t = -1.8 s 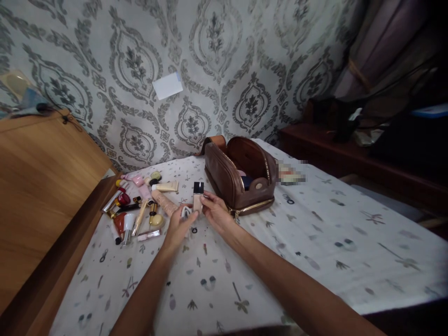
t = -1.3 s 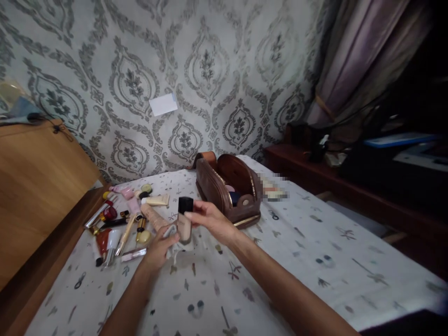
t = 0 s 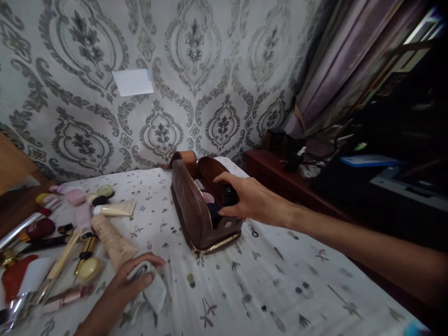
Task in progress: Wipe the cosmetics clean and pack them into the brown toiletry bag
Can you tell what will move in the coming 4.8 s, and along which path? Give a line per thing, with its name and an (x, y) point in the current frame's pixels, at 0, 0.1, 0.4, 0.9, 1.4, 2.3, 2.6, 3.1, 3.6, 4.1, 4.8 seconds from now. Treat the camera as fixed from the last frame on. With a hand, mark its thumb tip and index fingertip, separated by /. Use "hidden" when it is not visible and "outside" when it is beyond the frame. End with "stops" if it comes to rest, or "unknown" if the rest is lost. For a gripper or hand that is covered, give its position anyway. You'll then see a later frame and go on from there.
beige foundation bottle with black cap: (230, 199) (228, 198) (225, 199) hidden hidden hidden hidden (221, 211) (217, 209) (216, 213) (216, 213)
left hand: (154, 270)/(159, 264) (154, 271)/(159, 265) (156, 272)/(161, 266) (157, 274)/(163, 269) (157, 276)/(164, 269) (159, 278)/(165, 271) (159, 280)/(166, 271) (161, 279)/(167, 272) (160, 279)/(166, 272) (160, 282)/(166, 272) (155, 282)/(165, 270)
right hand: (220, 211)/(217, 193) (219, 212)/(217, 196) (223, 214)/(220, 203) (214, 222)/(221, 218) (211, 206)/(220, 207) (209, 216)/(217, 209) (212, 209)/(217, 206) (215, 215)/(219, 210) (213, 214)/(221, 214) (209, 196)/(224, 215) (178, 255)/(175, 255)

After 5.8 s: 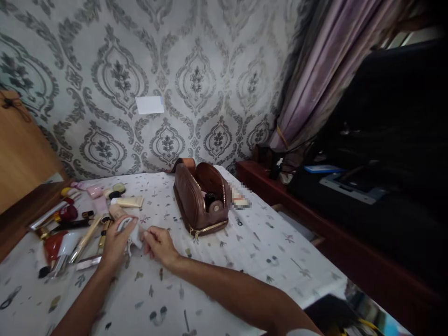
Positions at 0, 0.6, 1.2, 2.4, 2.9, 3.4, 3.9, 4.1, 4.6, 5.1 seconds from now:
white cleaning wipe: (132, 234) (135, 232) (129, 231) hidden hidden hidden hidden (77, 234) (92, 233) (108, 232)
orange bottle with gold cap: (53, 245) (53, 245) (53, 245) (53, 245) hidden hidden hidden hidden hidden (47, 232)
left hand: (137, 219)/(136, 219) (138, 220)/(138, 222) (132, 217)/(133, 220) (70, 233)/(59, 241) (64, 230)/(53, 239) (68, 231)/(58, 240) (78, 227)/(74, 232) (87, 228)/(79, 231) (68, 228)/(62, 230) (54, 229)/(47, 225)

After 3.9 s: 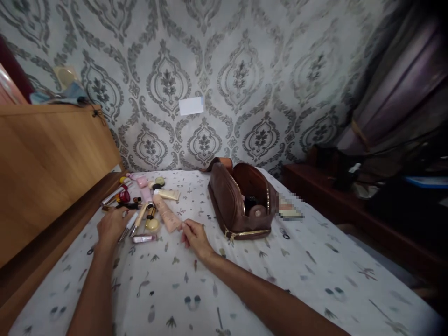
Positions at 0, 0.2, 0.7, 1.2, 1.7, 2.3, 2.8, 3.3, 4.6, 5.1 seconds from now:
white cleaning wipe: hidden (130, 215) (141, 216) (153, 218) (166, 219) (165, 211) (169, 216) (170, 212) hidden (178, 217)
orange bottle with gold cap: hidden hidden hidden (112, 209) (175, 213) (180, 214) (175, 221) (180, 220) (186, 216) (186, 218)
left hand: (131, 209)/(128, 212) (137, 211)/(131, 213) (125, 209)/(121, 210) (117, 207)/(112, 204) (174, 209)/(173, 202) (161, 202)/(169, 196) (175, 208)/(178, 207) (168, 206)/(173, 197) unknown
right hand: (179, 222)/(178, 231) (179, 222)/(178, 231) (179, 223)/(178, 231) (179, 223)/(178, 231) (177, 224)/(176, 229) (176, 226)/(176, 225) (171, 234)/(171, 232) (181, 223)/(180, 218) (187, 217)/(189, 211) (188, 216)/(188, 213)

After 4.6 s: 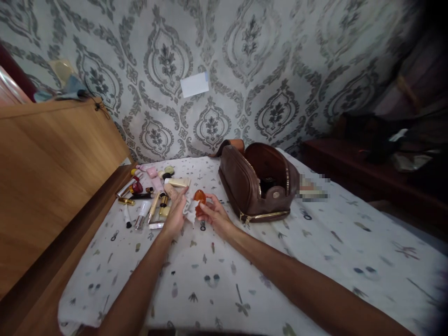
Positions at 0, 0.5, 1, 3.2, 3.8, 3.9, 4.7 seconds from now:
white cleaning wipe: hidden (192, 204) (188, 205) (192, 211) (196, 216) (195, 216) (194, 209)
orange bottle with gold cap: (199, 203) (199, 205) (200, 205) (201, 211) (206, 218) (209, 213) (208, 208)
right hand: (200, 203)/(202, 198) (201, 203)/(201, 200) (203, 202)/(205, 200) (203, 213)/(207, 216) (212, 203)/(210, 201) (215, 199)/(217, 201) (210, 205)/(210, 205)

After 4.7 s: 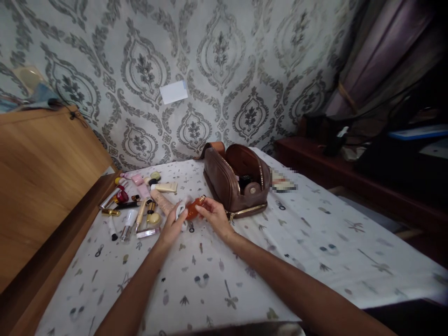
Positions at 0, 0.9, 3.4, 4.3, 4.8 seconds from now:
white cleaning wipe: (181, 212) (183, 215) (194, 225) stops
left hand: (188, 209)/(187, 200) (197, 216)/(193, 204) (201, 224)/(199, 217) stops
right hand: (195, 206)/(196, 206) (193, 205)/(199, 206) (264, 178)/(264, 184) (255, 187)/(255, 189) (262, 188)/(257, 192)

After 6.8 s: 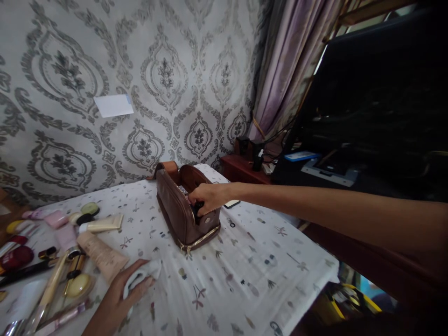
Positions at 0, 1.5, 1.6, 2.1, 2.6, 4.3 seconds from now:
white cleaning wipe: (142, 276) (143, 277) (140, 279) (110, 264) outside outside
white tube with silver cap: (24, 303) (24, 303) (24, 303) (24, 303) hidden (53, 276)
left hand: (147, 276)/(146, 263) (149, 275)/(148, 260) (149, 276)/(148, 260) (121, 256)/(119, 261) outside outside
right hand: (200, 214)/(193, 208) (203, 209)/(193, 207) (203, 207)/(194, 207) (125, 247)/(145, 251) (76, 312)/(64, 312) (45, 258)/(54, 258)

